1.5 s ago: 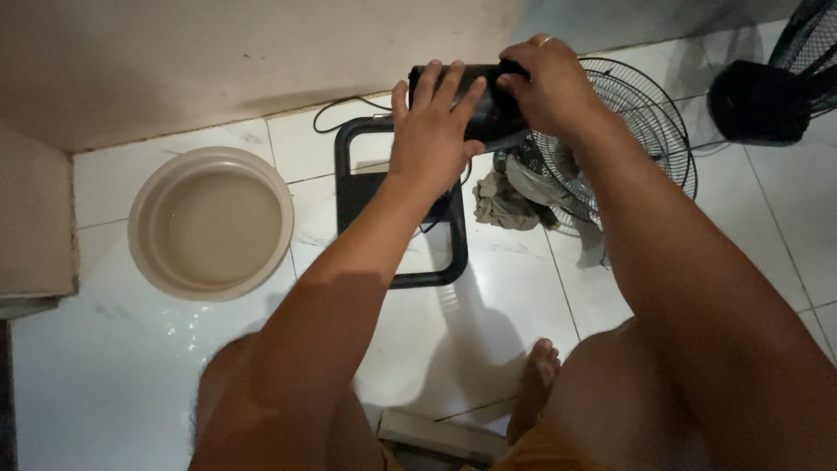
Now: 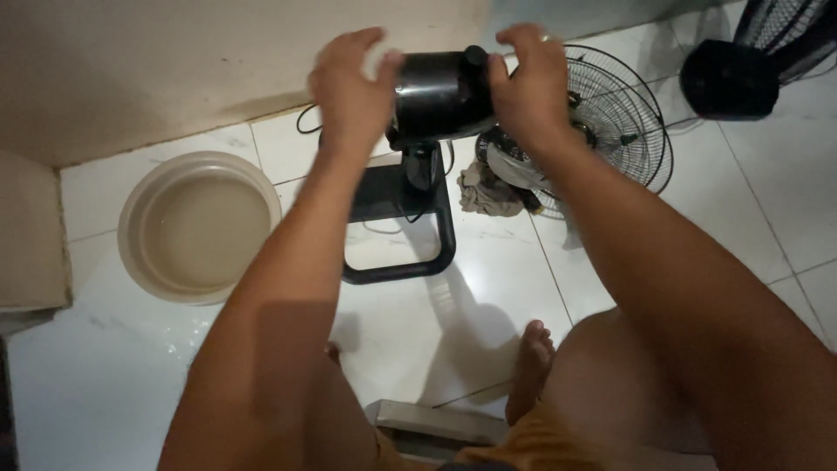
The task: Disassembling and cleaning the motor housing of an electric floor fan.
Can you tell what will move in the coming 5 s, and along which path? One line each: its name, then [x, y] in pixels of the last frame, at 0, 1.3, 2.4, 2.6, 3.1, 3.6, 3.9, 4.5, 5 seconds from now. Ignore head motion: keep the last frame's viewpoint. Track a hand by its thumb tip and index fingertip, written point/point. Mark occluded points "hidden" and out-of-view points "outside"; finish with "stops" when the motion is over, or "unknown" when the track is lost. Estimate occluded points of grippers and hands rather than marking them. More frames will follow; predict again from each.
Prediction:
black fan motor housing on stand: [439, 105] [436, 113] [442, 107] [436, 103] [411, 87] [423, 90] [425, 94] [396, 100] [406, 106]
left hand: [400, 61]/[382, 36] [413, 156]/[419, 153] [374, 115]/[402, 121] [369, 118]/[395, 117] [374, 135]/[387, 118] [385, 141]/[397, 138] [372, 128]/[398, 122] [366, 137]/[382, 130] [356, 106]/[374, 107]
right hand: [494, 55]/[501, 36] [457, 97]/[503, 50] [521, 70]/[492, 84] [498, 76]/[484, 83] [456, 89]/[466, 67] [458, 97]/[476, 70] [455, 90]/[440, 97] [440, 68]/[424, 85] [446, 88]/[442, 79]

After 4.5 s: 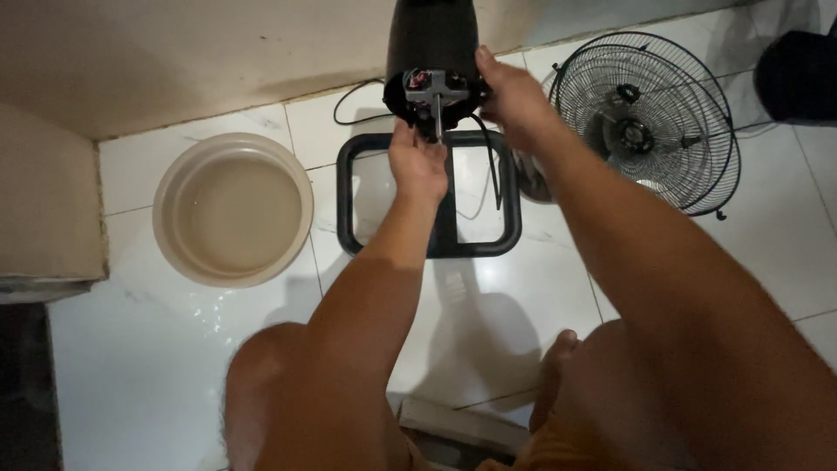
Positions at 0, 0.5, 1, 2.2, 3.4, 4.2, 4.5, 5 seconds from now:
black fan motor housing on stand: [434, 81] [445, 88] [453, 108] [442, 97] [433, 43] stops
gray cleaning rag: [532, 183] [532, 183] [532, 183] [492, 212] [238, 195] stops
left hand: [400, 118]/[416, 112] [392, 85]/[410, 87] [490, 38]/[467, 22] [466, 17]/[444, 3] [205, 173]/[201, 148] [516, 168]/[517, 156] [533, 164]/[528, 151] [534, 169]/[522, 159]
right hand: [484, 48]/[465, 66] [488, 70]/[485, 60] [535, 101]/[528, 103] [486, 228]/[513, 221] [228, 153]/[230, 146] [505, 182]/[509, 176] [514, 179]/[516, 167] [532, 179]/[543, 163]

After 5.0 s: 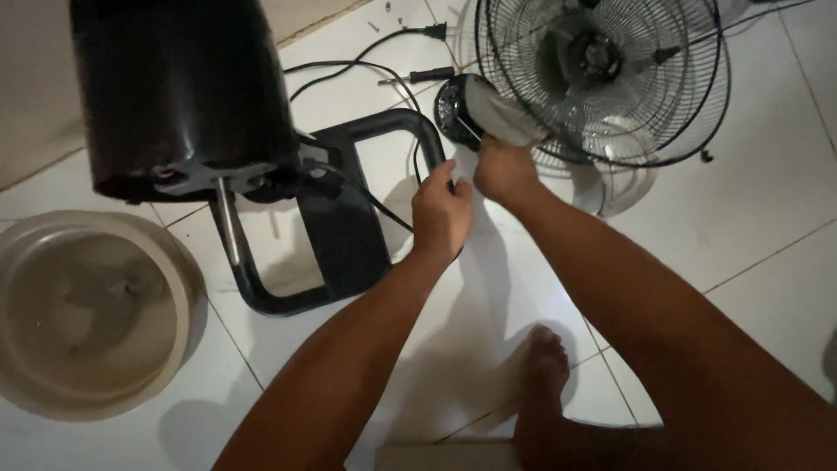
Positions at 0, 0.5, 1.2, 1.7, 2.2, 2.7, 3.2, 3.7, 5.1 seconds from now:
black fan motor housing on stand: [196, 124] [196, 124] [196, 124] [196, 124] [196, 124] [236, 71] [199, 110] [211, 92] [1, 196]
round black vented motor cover: [459, 110] [469, 97] [457, 92] outside [295, 213] [309, 262] [293, 235] [298, 222] [267, 181]
left hand: [466, 178]/[453, 161] [462, 187]/[453, 174] [464, 196]/[455, 176] [423, 134]/[342, 59] [230, 205]/[237, 159] [130, 63]/[196, 81] [164, 66]/[212, 75] [151, 65]/[200, 76] [202, 149]/[227, 127]
right hand: [479, 167]/[489, 143] [468, 140]/[476, 105] [468, 103]/[471, 108] outside [334, 160]/[349, 116] [361, 222]/[341, 184] [346, 201]/[344, 181] [363, 193]/[352, 171] [308, 157]/[310, 118]

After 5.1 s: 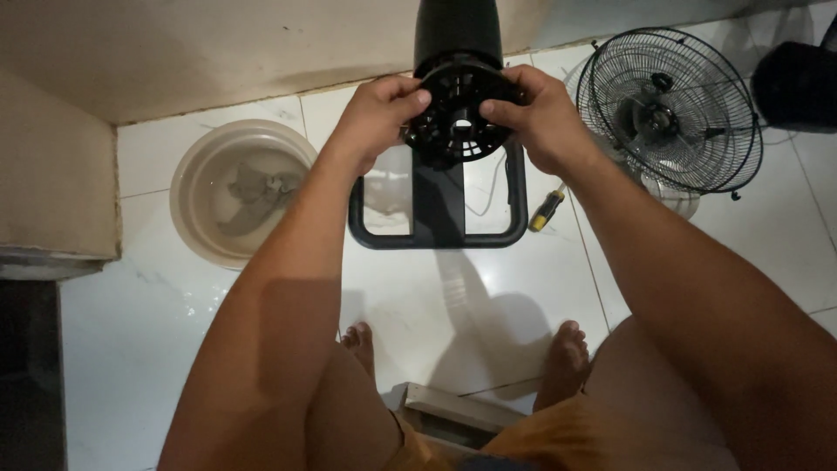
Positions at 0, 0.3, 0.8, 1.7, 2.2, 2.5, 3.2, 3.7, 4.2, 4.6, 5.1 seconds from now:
black fan motor housing on stand: [458, 37] [458, 37] [458, 37] [458, 37] [458, 37] [458, 37] [458, 37] [458, 37] [458, 37] [450, 59] [448, 54]
round black vented motor cover: [460, 113] [456, 107] [455, 121] [451, 103] [453, 100] [452, 101] stops
left hand: [425, 91]/[428, 89] [411, 109]/[420, 108] [423, 139]/[421, 138] [418, 106]/[409, 99] [416, 105]/[410, 88] [413, 103]/[404, 88] [410, 105]/[403, 92] [412, 110]/[403, 89] [416, 116]/[395, 74] [435, 120]/[419, 46] [433, 118]/[424, 49]
right hand: [484, 106]/[487, 89] [491, 105]/[492, 78] [486, 122]/[486, 100] [483, 102]/[498, 80] [482, 101]/[497, 81] [485, 101]/[497, 81] [483, 100]/[493, 80] [481, 95]/[494, 77] [482, 100]/[495, 72] [484, 93]/[490, 59] [479, 94]/[492, 64]

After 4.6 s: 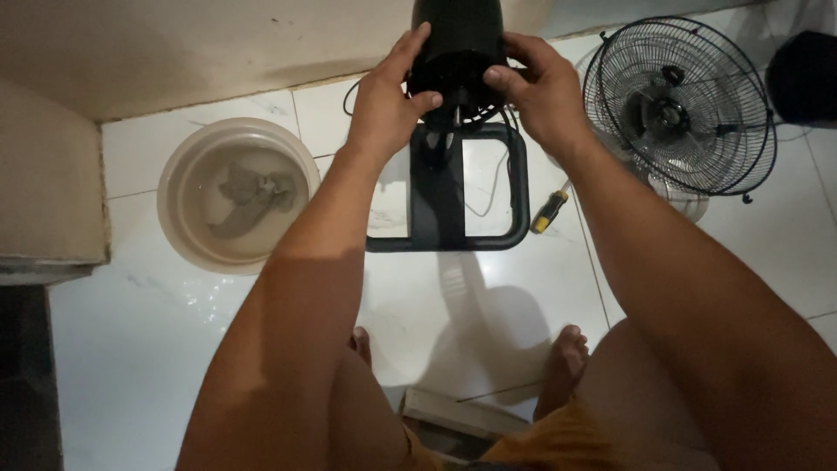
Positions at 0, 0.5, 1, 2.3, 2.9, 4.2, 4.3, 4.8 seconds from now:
black fan motor housing on stand: [459, 34] [459, 28] [463, 36] [463, 29] [464, 33] [504, 112] [511, 114] [503, 113]
round black vented motor cover: [459, 89] [458, 88] [460, 99] [466, 88] [468, 92] [447, 96] [453, 100] [443, 103]
left hand: [440, 102]/[424, 21] [438, 100]/[429, 24] [452, 98]/[441, 21] [440, 109]/[426, 10] [450, 130]/[454, 121] [429, 116]/[448, 103] [429, 113]/[446, 103] [414, 82]/[443, 77]
right hand: [493, 73]/[500, 36] [487, 74]/[502, 41] [475, 78]/[508, 13] [487, 93]/[499, 12] outside [581, 98]/[582, 109] [589, 87]/[576, 103] [573, 64]/[545, 78]

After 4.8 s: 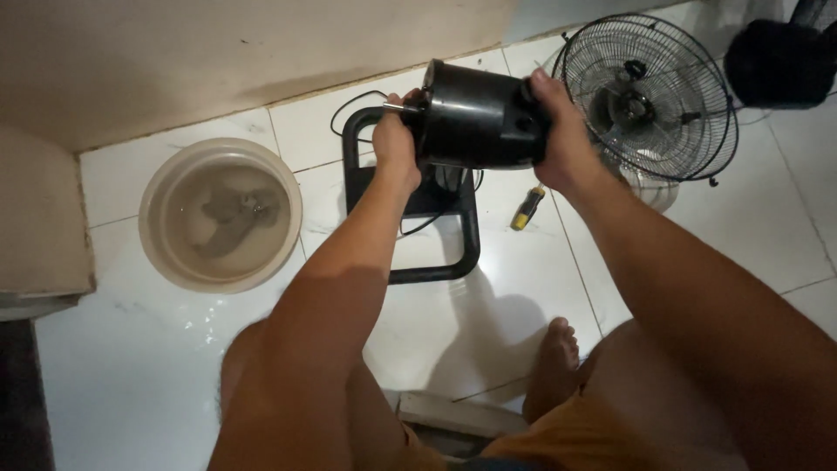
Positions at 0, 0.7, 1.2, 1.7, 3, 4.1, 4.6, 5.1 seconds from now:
black fan motor housing on stand: [479, 120] [489, 125] [483, 126] [486, 128] [482, 137] [479, 121] [496, 120] [489, 105]
round black vented motor cover: [421, 113] [427, 114] [421, 116] [420, 119] [412, 126] [415, 108] [432, 112] [428, 94]
left hand: [390, 94]/[419, 88] [402, 88]/[431, 95] [413, 113]/[426, 112] [415, 94]/[432, 116] [404, 117]/[421, 118] [413, 68]/[430, 72] [449, 155]/[411, 85] [453, 160]/[394, 73]
right hand: [541, 71]/[516, 84] [577, 73]/[511, 91] [551, 78]/[504, 98] [554, 83]/[509, 103] [556, 90]/[512, 108] [553, 78]/[505, 95] [529, 105]/[553, 69] [523, 104]/[552, 58]

